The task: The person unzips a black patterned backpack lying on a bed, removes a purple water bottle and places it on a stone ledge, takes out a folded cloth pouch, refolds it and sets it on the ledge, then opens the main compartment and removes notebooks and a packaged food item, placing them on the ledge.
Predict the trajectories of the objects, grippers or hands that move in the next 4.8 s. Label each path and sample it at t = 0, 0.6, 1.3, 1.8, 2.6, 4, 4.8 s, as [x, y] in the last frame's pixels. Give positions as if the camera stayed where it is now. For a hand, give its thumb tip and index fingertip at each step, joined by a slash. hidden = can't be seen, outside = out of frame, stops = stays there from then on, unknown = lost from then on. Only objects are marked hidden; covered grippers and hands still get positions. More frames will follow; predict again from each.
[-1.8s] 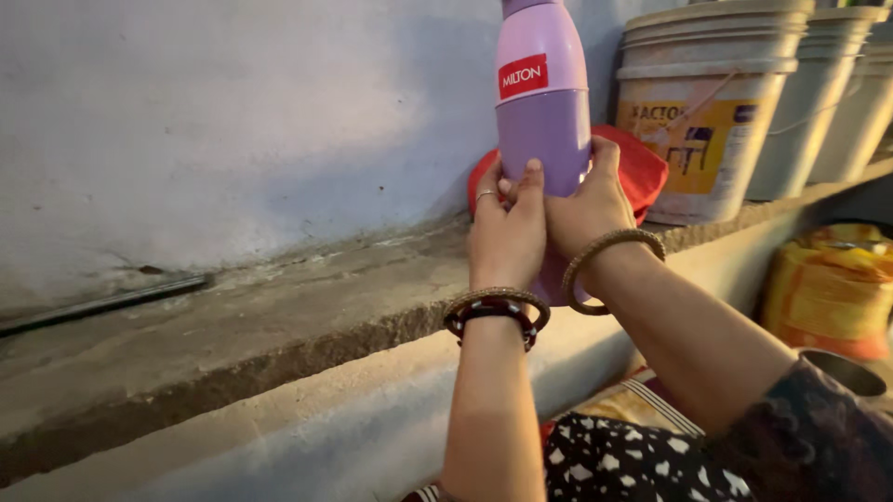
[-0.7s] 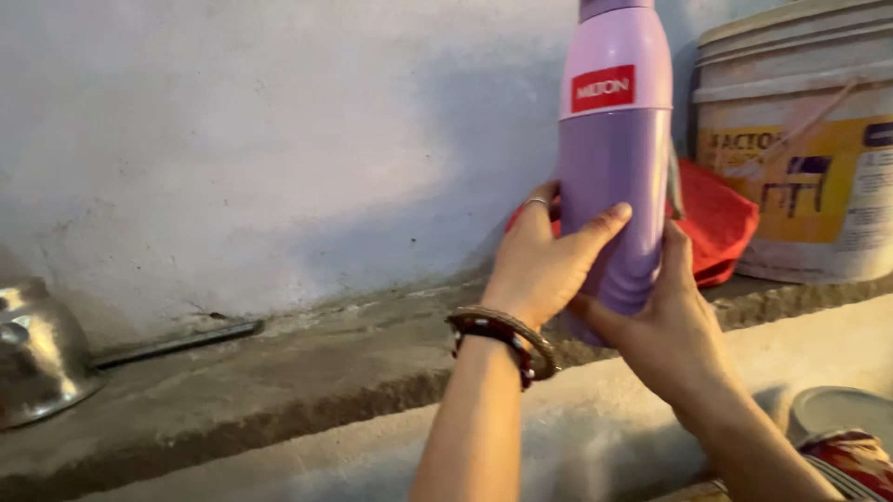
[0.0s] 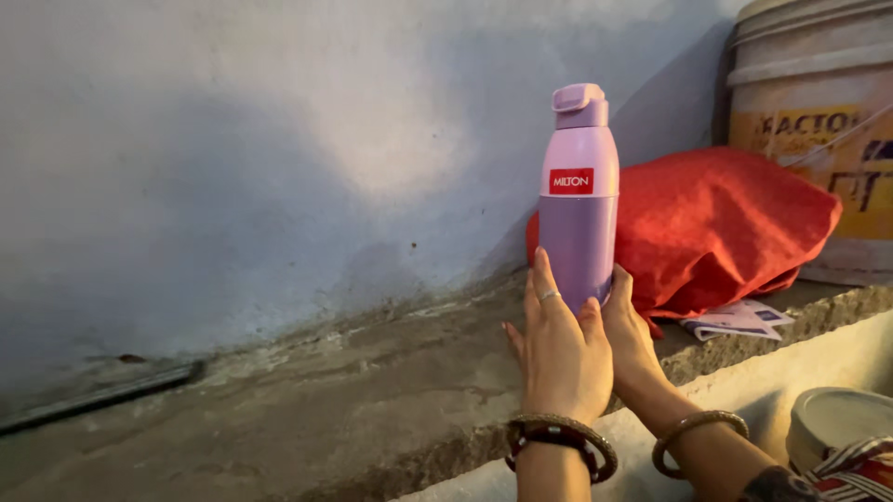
purple Milton water bottle: [578, 212] [572, 230] [566, 230] [573, 228] [560, 220] [551, 229] [553, 226]
left hand: [590, 300]/[532, 254] [590, 304]/[521, 264] [589, 304]/[535, 286] [586, 298]/[528, 282] [590, 299]/[537, 287] [607, 304]/[543, 286] [590, 320]/[523, 292]
right hand: [578, 309]/[608, 264] [554, 321]/[609, 275] [588, 318]/[604, 291] [568, 319]/[598, 284] [577, 310]/[602, 284] [559, 329]/[601, 291] [575, 321]/[591, 286]

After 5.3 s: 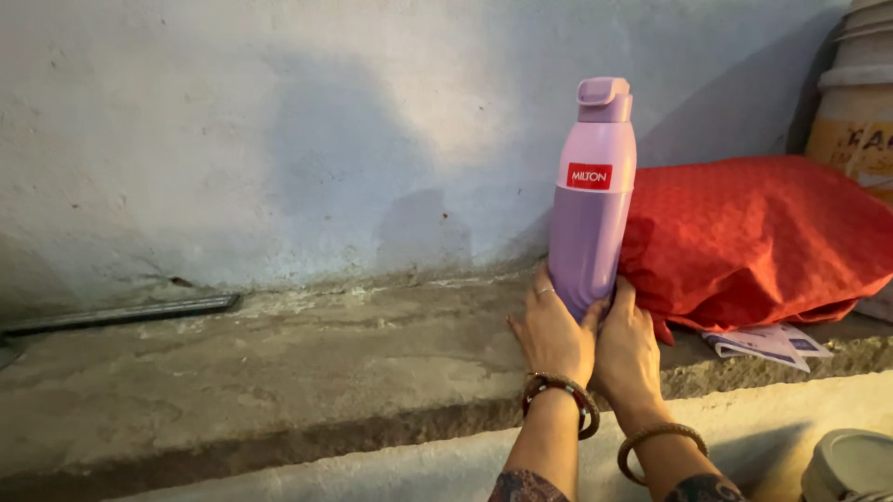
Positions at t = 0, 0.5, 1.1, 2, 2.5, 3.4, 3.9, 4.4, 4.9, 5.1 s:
purple Milton water bottle: [592, 202] [599, 204] [581, 217] stops
left hand: [603, 301]/[540, 259] [605, 305]/[511, 257] [628, 417]/[587, 345] outside outside outside outside outside outside outside
right hand: [599, 305]/[617, 275] [584, 317]/[633, 274] [611, 467]/[658, 398] outside outside outside outside outside outside outside

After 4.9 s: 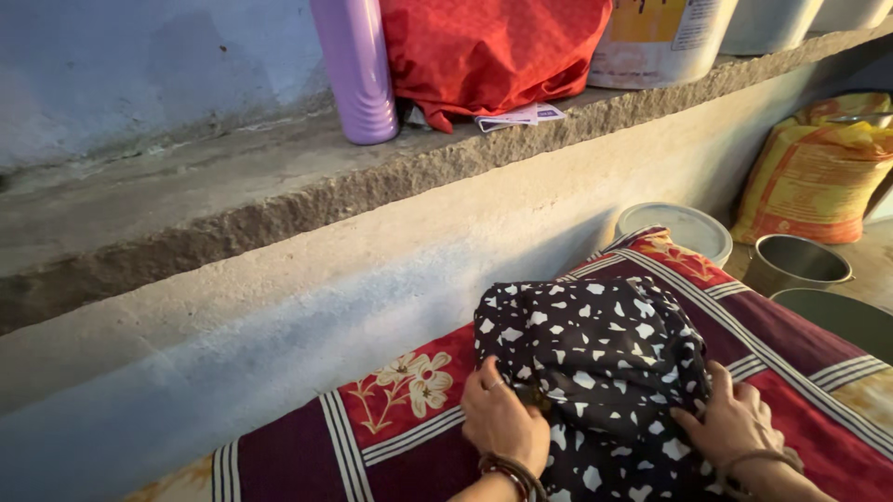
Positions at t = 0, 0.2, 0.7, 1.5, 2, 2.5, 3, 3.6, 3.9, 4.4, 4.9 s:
black backpack with white pattern: [597, 396] [600, 391] [590, 389] [586, 400] [589, 400] [591, 405] [591, 415] [596, 423] [590, 412] [593, 413] [590, 403]
left hand: [525, 407]/[488, 362] [558, 391]/[541, 340] [521, 391]/[491, 368] [521, 392]/[503, 368] outside/[578, 470] [588, 445]/[596, 426] [551, 376]/[570, 331] [564, 345]/[573, 277] [534, 322]/[554, 260] [552, 360]/[586, 349] [541, 417]/[578, 420]
right hand: [676, 413]/[717, 365] [679, 423]/[699, 365] [663, 439]/[688, 368] [642, 428]/[636, 350] [649, 417]/[689, 353] [652, 422]/[701, 374] [669, 377]/[703, 348] [600, 402]/[588, 370] [609, 418]/[576, 396] [612, 343]/[603, 301] [611, 313]/[618, 275]

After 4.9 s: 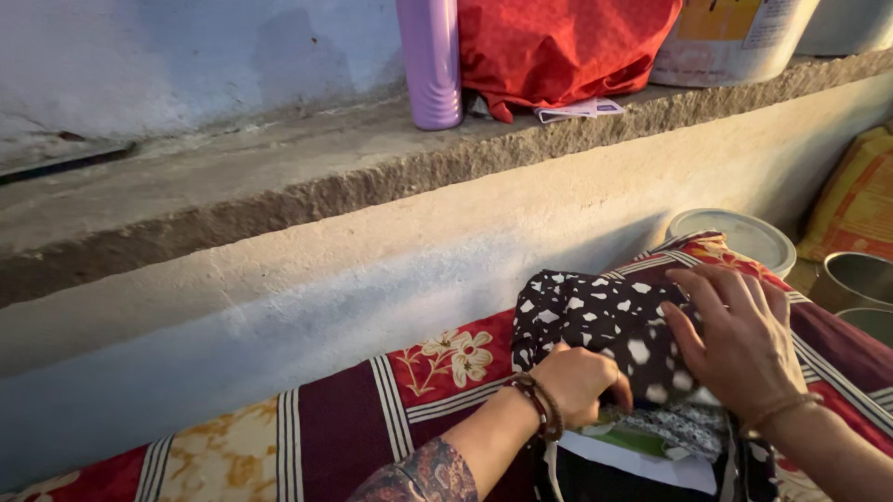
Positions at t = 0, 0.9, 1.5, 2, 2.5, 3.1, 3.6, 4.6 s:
black backpack with white pattern: [642, 383] [640, 390] [644, 393] [650, 394] [648, 388] [638, 381] [650, 372] [634, 414]
white floral cloth pouch: [679, 425] [679, 425] [679, 425] [679, 425] [648, 383] [687, 357] [856, 175] [627, 338]
left hand: [584, 407]/[621, 414] [566, 305]/[575, 266] [625, 383]/[626, 385] [617, 365]/[615, 320] [610, 358]/[608, 306] [596, 323]/[533, 288] [575, 452]/[627, 459] [569, 326]/[564, 339]
right hand: [666, 309]/[676, 274] [670, 388]/[635, 347] [673, 398]/[662, 378] [676, 423]/[668, 390] [655, 415]/[668, 393] [759, 325]/[764, 323] outside [625, 331]/[629, 333]

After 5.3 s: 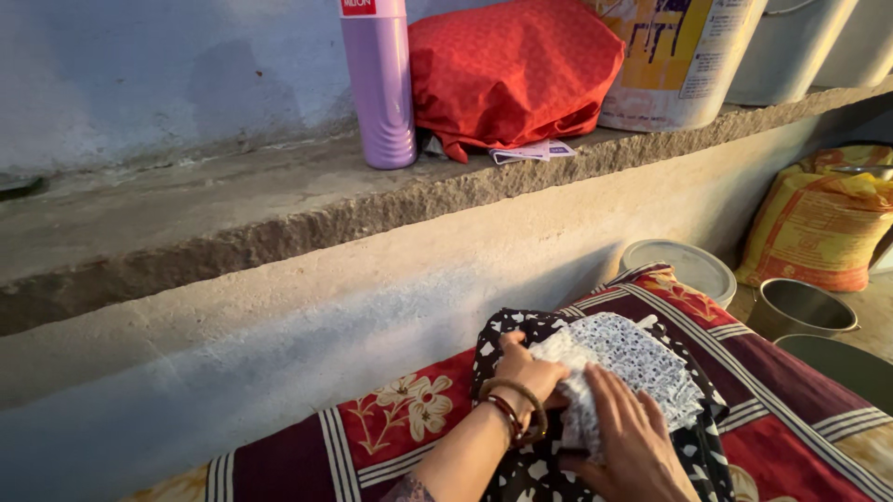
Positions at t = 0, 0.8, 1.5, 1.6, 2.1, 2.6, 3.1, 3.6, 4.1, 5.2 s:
white floral cloth pouch: [621, 374] [606, 363] [616, 374] [613, 374] [604, 360] [604, 369] [589, 370] [605, 362] [649, 336] [609, 396]
left hand: [564, 373]/[519, 339] [537, 363]/[532, 348] [544, 426]/[555, 395] [543, 413]/[558, 393] [555, 393]/[541, 390] [540, 340]/[538, 345] [553, 320]/[554, 322] [567, 260]/[577, 252] [631, 204]/[637, 209] [482, 367]/[478, 347]
right hand: [574, 452]/[596, 367] [686, 386]/[676, 412] [677, 378]/[703, 377] [670, 386]/[686, 379] [678, 390]/[661, 361] [649, 407]/[680, 339] [612, 368]/[654, 318] [661, 325]/[651, 290] [732, 248]/[768, 241] [580, 432]/[582, 428]

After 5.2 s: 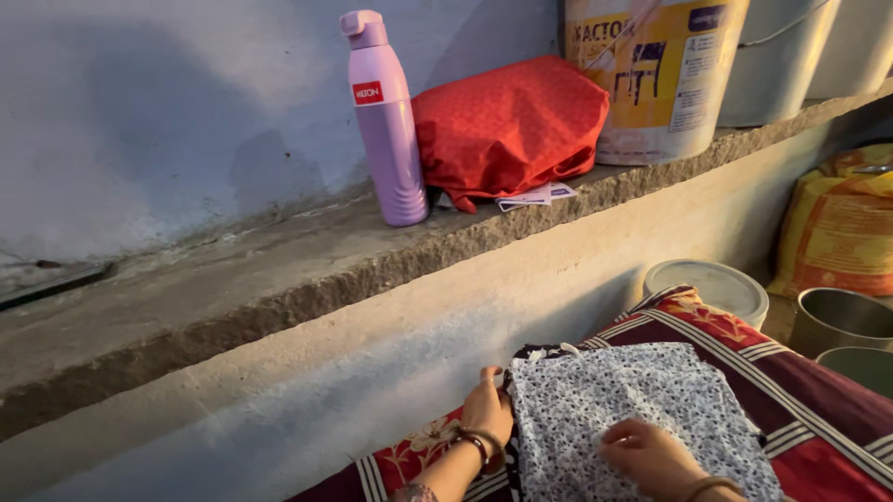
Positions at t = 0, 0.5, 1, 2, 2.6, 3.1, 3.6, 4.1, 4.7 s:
white floral cloth pouch: [628, 416] [619, 418] [623, 420] [625, 407] [610, 408] [590, 384] [606, 272] [606, 385] [608, 386]
left hand: [503, 395]/[498, 375] [537, 379]/[520, 383] [524, 376]/[491, 360] [532, 355]/[499, 360] [558, 357]/[541, 339] [589, 302]/[592, 294] [502, 262]/[515, 239] [512, 414]/[536, 417] [512, 396]/[542, 395]
right hand: [604, 452]/[607, 447] [684, 416]/[717, 381] [693, 383]/[701, 364] [692, 328]/[720, 309] [604, 395]/[613, 317] [625, 391]/[604, 352] [704, 286]/[703, 273] [704, 441]/[675, 420] [704, 386]/[712, 375]

